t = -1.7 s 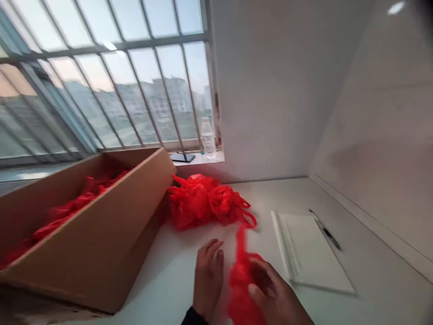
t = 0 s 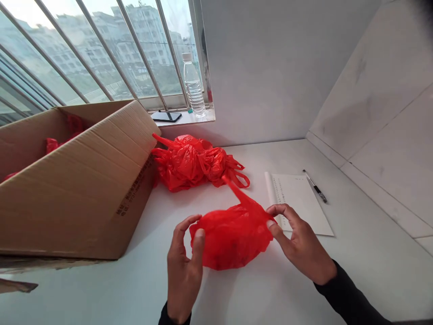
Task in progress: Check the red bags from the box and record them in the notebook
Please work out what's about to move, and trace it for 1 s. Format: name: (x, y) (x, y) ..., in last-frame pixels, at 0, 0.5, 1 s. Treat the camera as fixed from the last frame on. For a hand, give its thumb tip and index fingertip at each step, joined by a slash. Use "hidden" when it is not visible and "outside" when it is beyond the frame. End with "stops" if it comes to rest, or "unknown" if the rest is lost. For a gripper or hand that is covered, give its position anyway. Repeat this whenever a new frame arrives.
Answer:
red plastic bag with packets inside: (231, 237) (237, 240) (240, 248)
left hand: (205, 232)/(201, 218) (187, 232)/(188, 229) (230, 280)/(200, 239)
right hand: (268, 221)/(266, 214) (297, 229)/(299, 215) (228, 275)/(211, 265)

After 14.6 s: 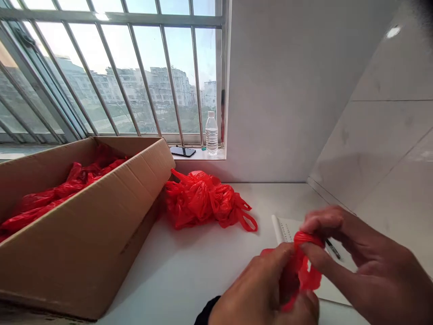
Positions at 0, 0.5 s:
red plastic bag with packets inside: (298, 271) (275, 279)
left hand: (317, 291)/(303, 264) (279, 227)/(284, 251)
right hand: (303, 248)/(308, 242) (297, 245)/(293, 250)

